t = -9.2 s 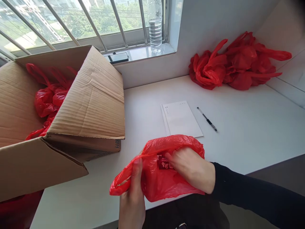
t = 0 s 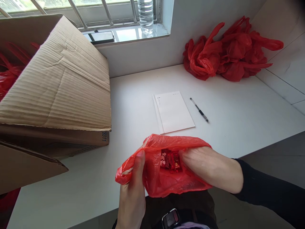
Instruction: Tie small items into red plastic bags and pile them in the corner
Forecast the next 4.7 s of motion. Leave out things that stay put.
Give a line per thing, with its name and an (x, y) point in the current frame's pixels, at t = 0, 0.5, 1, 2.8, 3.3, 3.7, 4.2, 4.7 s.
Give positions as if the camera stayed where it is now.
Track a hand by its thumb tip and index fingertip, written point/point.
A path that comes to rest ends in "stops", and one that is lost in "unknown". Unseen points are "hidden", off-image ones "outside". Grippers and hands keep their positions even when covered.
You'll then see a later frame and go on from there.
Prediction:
red plastic bag with small packets: (167, 167) (165, 167) (163, 168) (148, 179) (153, 166) (154, 162) (159, 159) (160, 156)

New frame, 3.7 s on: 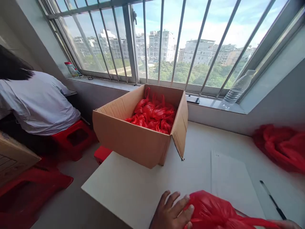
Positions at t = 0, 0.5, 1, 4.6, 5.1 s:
left hand: (189, 218)/(198, 207) (208, 225)/(227, 208) (206, 222)/(225, 204) unknown

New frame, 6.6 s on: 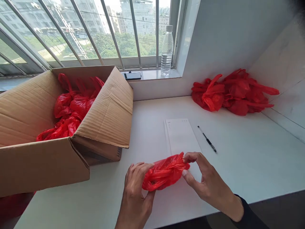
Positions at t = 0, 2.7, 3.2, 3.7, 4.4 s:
red plastic bag with small packets: (163, 173) (150, 182) (155, 183) (151, 185) (152, 181)
left hand: (149, 180)/(155, 167) (128, 180)/(134, 182) (155, 201)/(142, 191) (133, 181)/(132, 170) (138, 183)/(139, 171)

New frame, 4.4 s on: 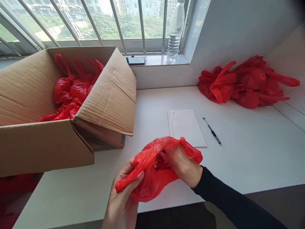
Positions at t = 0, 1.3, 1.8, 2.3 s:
red plastic bag with small packets: (156, 168) (170, 168) stops
left hand: (142, 169)/(143, 157) (157, 173)/(149, 163) (150, 171)/(149, 163) (156, 169)/(153, 165)

